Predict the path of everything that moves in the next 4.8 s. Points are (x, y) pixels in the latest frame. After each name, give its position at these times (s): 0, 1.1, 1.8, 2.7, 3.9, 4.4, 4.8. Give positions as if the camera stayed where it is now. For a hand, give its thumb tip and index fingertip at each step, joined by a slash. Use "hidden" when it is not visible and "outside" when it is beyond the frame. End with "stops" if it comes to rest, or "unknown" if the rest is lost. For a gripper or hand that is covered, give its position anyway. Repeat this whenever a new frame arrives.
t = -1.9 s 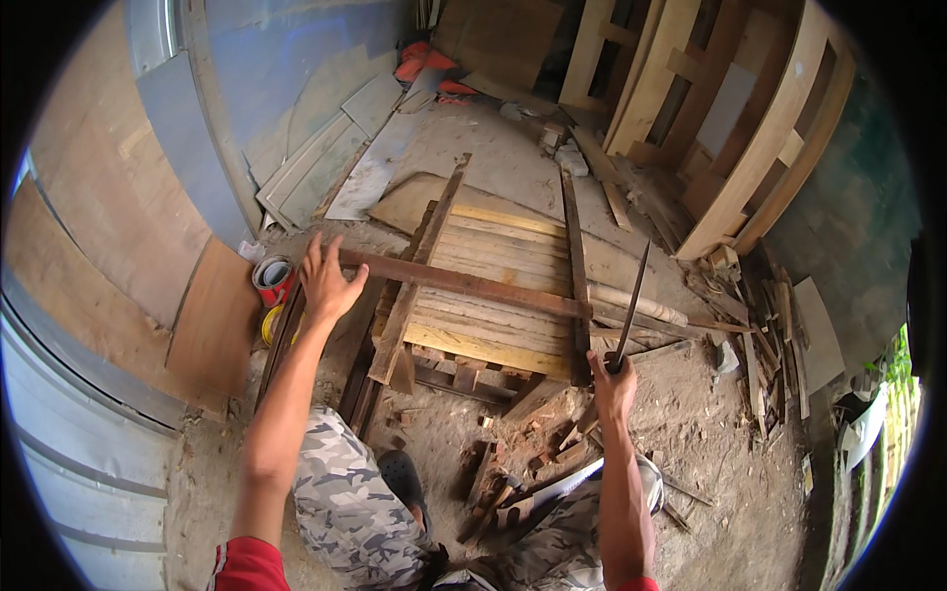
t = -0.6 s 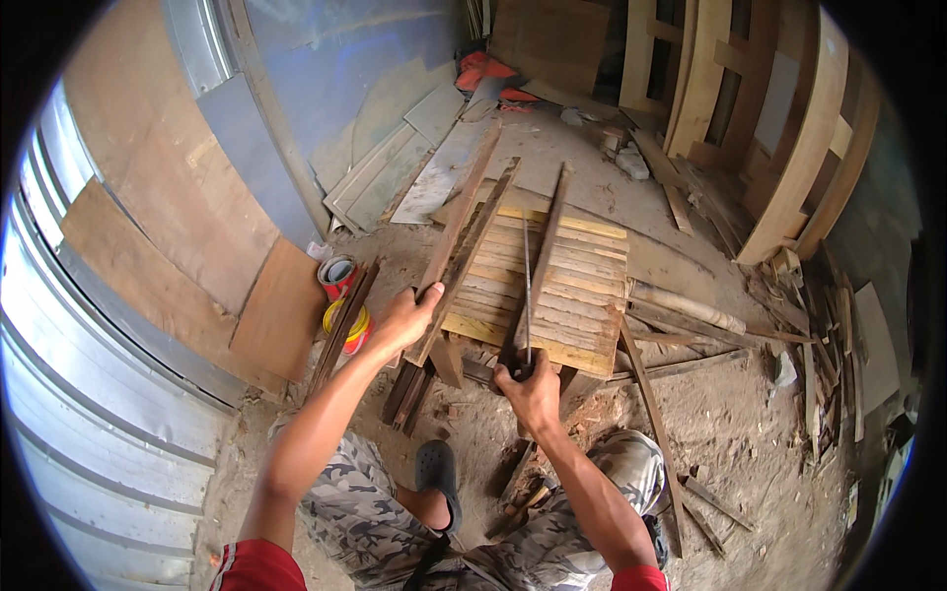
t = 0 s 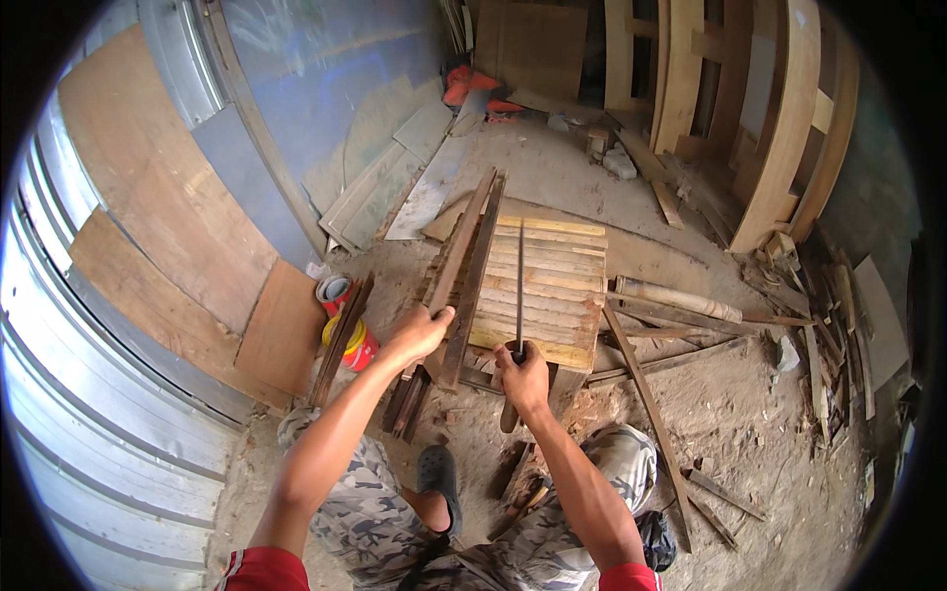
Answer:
machete: (521, 307) (528, 351) (508, 387) (498, 444) (474, 454) (466, 456) (466, 457)
reddish-brown wooden strip: (460, 248) (474, 261) (460, 281) (457, 280) (478, 252) (481, 247) (473, 245)
left hand: (449, 310)/(426, 332) (475, 308)/(446, 272) (468, 302)/(431, 279) (452, 383)/(454, 329) (462, 303)/(459, 283) (462, 292)/(465, 267) (452, 284)/(455, 267)
right hand: (493, 347)/(505, 356) (512, 383)/(528, 394) (520, 441)/(539, 445) (528, 481)/(540, 473) (506, 477)/(519, 464) (493, 475)/(505, 462) (493, 476)/(506, 466)

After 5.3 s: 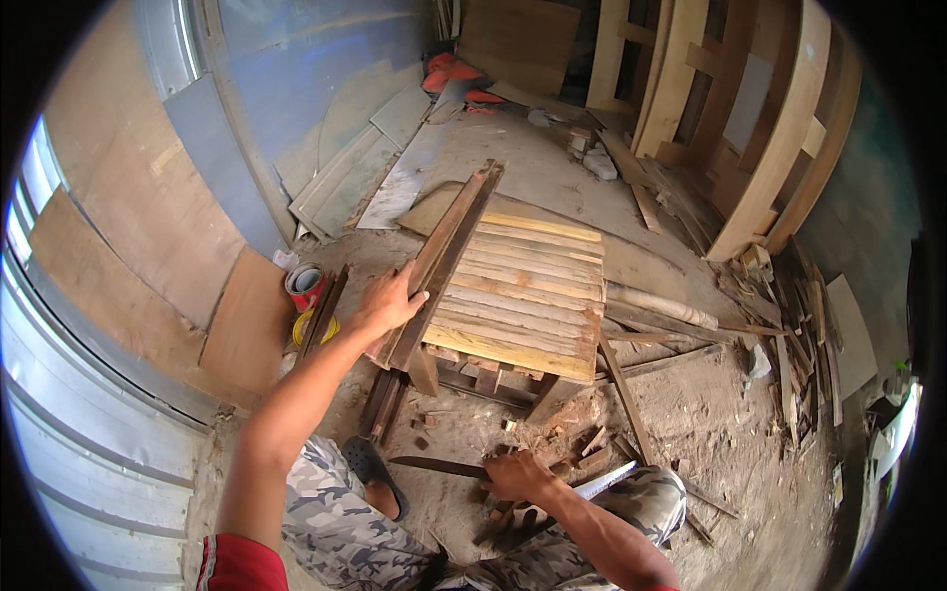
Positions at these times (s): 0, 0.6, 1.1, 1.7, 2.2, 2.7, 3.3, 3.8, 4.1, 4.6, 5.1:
machete: (453, 468) (455, 471) (477, 484) (475, 478) (478, 481) (478, 483) (475, 479) (473, 478) (476, 478) (485, 476) (490, 478)
reddish-brown wooden strip: (436, 248) (390, 281) (299, 316) (313, 340) (309, 349) (314, 331) (315, 346) (312, 344) stops
bunch of brown wooden strips: (321, 313) (321, 313) (321, 313) (321, 313) (306, 346) (314, 329) (314, 345) (314, 343) (315, 342) stops
left hand: (422, 291)/(408, 262) (367, 318)/(356, 311) (293, 361)/(280, 340) (297, 372)/(286, 370) (301, 380)/(291, 392) (319, 391)/(289, 364) (298, 379)/(278, 378) (279, 409)/(288, 414) (277, 410)/(286, 413) (275, 403)/(290, 412) (275, 396)/(292, 407)
right hand: (488, 486)/(495, 474) (490, 486)/(499, 472) (506, 500)/(519, 489) (505, 496)/(521, 484) (507, 501)/(521, 487) (510, 501)/(521, 490) (506, 498)/(519, 485) (504, 496)/(520, 484) (508, 497)/(523, 485) (515, 498)/(529, 484) (515, 499)/(531, 486)

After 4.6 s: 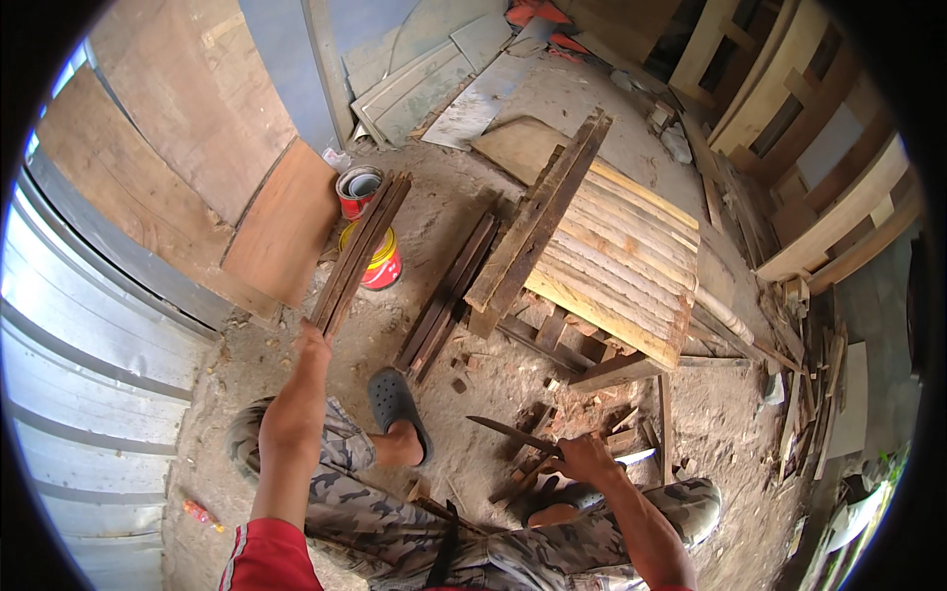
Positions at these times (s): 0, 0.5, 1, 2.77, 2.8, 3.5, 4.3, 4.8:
machete: (522, 436) (528, 439) (535, 440) (540, 456) (540, 456) (541, 458) (533, 448) (535, 450)
bunch of dark wooden strips: (448, 293) (448, 293) (448, 293) (430, 273) (430, 273) (427, 279) stops
left hand: (298, 316)/(313, 328) (299, 308)/(315, 321) (302, 310)/(314, 320) (400, 344)/(380, 324) (396, 342)/(377, 322) (423, 352)/(413, 344) (394, 349)/(378, 321) (394, 343)/(372, 328)
right hand: (549, 465)/(564, 452) (549, 466)/(565, 455) (559, 468)/(575, 458) (564, 487)/(579, 478) (564, 487)/(579, 478) (564, 487)/(580, 480) (558, 475)/(573, 468) (557, 476)/(574, 469)

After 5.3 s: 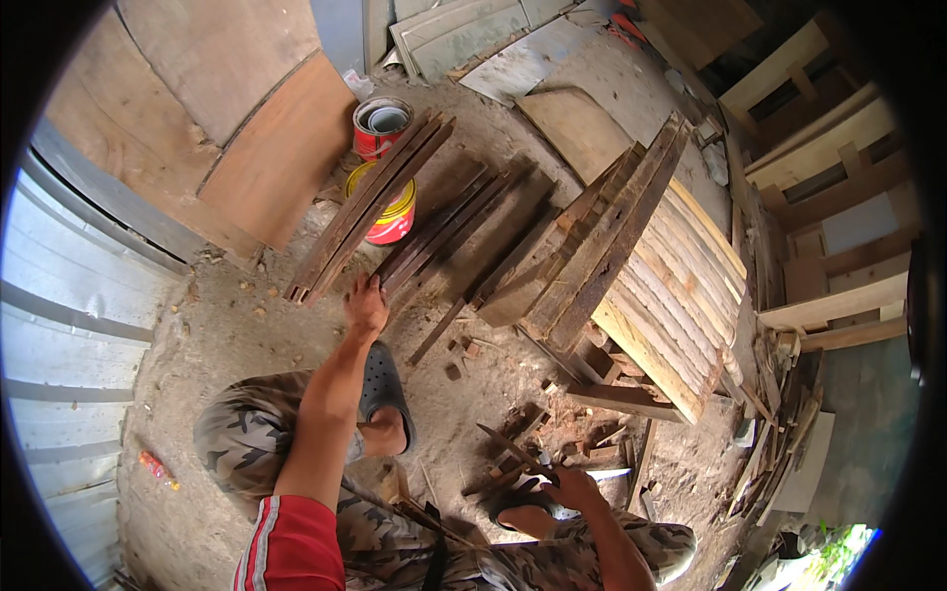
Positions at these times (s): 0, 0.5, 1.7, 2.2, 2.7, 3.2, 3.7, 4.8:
machete: (522, 455) (523, 454) (522, 457) (520, 458) (522, 458) (515, 450) (519, 446) (571, 465)
bunch of dark wooden strips: (438, 236) (433, 240) (429, 243) (421, 253) (421, 253) (421, 253) (421, 253) hidden
thin dark wooden strip: hidden (456, 244) (462, 247) (477, 269) (479, 304) (479, 304) (479, 304) hidden
left hand: (383, 294)/(371, 276) (384, 309)/(377, 297) (415, 338)/(408, 310) (411, 346)/(414, 320) (403, 327)/(397, 322) (410, 349)/(403, 331) (470, 396)/(468, 382) (511, 414)/(508, 416)
right hand: (540, 487)/(556, 479) (541, 486)/(557, 480) (540, 488)/(556, 482) (541, 490)/(554, 481) (541, 488)/(556, 482) (533, 476)/(546, 470) (526, 460)/(529, 453) (535, 479)/(561, 477)

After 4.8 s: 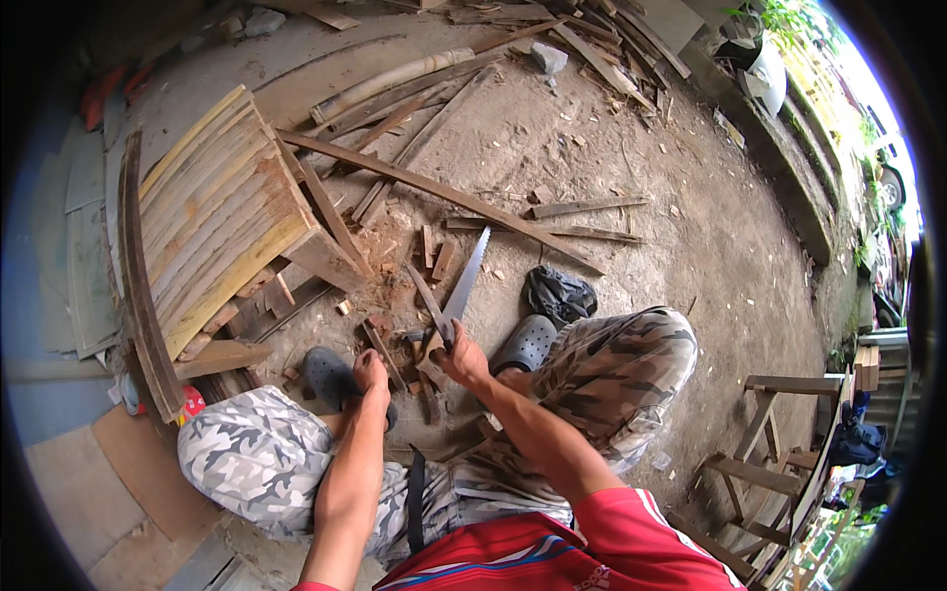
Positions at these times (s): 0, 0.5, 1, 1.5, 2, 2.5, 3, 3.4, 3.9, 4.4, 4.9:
machete: (435, 312) (501, 295) (496, 304) (494, 317) stops
short wooden stick: (587, 205) (587, 205) (587, 205) (587, 205) (587, 205) (597, 205) (596, 212) (595, 199) (561, 163) (577, 241) (581, 224)
left hand: (372, 349)/(376, 349) (408, 361)/(407, 362) (407, 368)/(405, 366) (396, 376)/(395, 376) (401, 387)/(400, 387) (407, 385)/(402, 384) (404, 385)/(402, 382) (423, 343)/(417, 342) (425, 308)/(425, 306) (431, 304)/(431, 300) (430, 314)/(432, 311)
right hand: (440, 352)/(456, 319) (481, 326)/(508, 313) (466, 345)/(494, 328) (522, 252)/(534, 232) (522, 253)/(525, 248) (541, 219)/(545, 214) (546, 221)/(548, 213) (553, 191)/(556, 181) (588, 139)/(635, 102) (606, 229)/(639, 205) (609, 208)/(631, 176)

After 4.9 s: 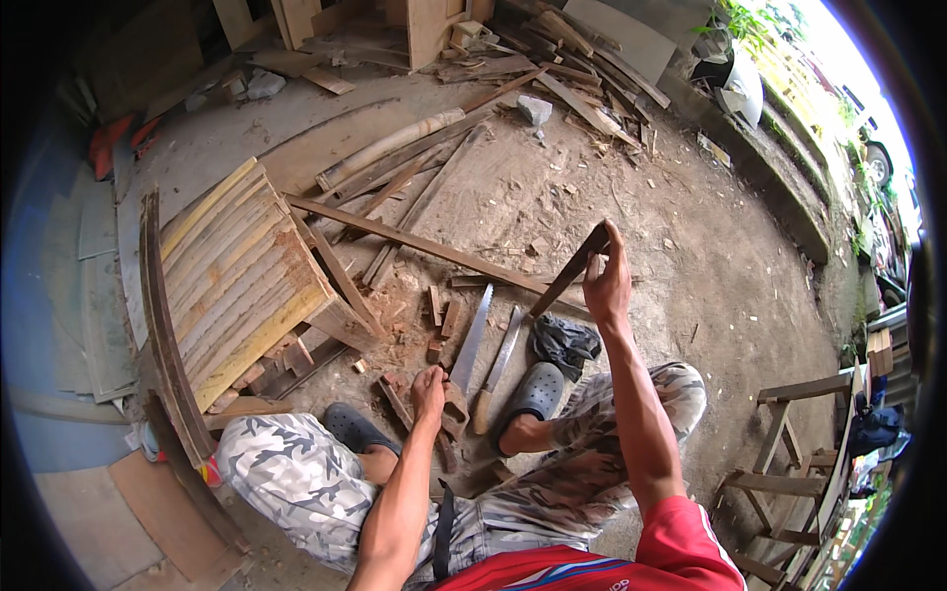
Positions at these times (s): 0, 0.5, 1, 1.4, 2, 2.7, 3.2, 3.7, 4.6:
long wooden slat: (441, 251) (441, 251) (441, 251) (441, 251) (448, 254) (530, 118) (388, 161) (200, 322) (338, 234)
short wooden stick: (570, 272) (541, 234) (517, 238) stops
left hand: (438, 369)/(439, 366) (417, 385)/(419, 384) (405, 410)/(405, 410) (412, 413)/(410, 414) (433, 400)/(430, 401) (447, 271)/(444, 265) (76, 250)/(90, 246) (69, 398)/(58, 399) (106, 431)/(114, 429)
right hand: (594, 254)/(611, 221) (509, 228)/(472, 209) (461, 255)/(442, 233) (468, 275)/(452, 242) (487, 282)/(497, 276) (634, 250)/(656, 252) (639, 262)/(659, 251) (521, 218)/(531, 197) (445, 189)/(455, 146)

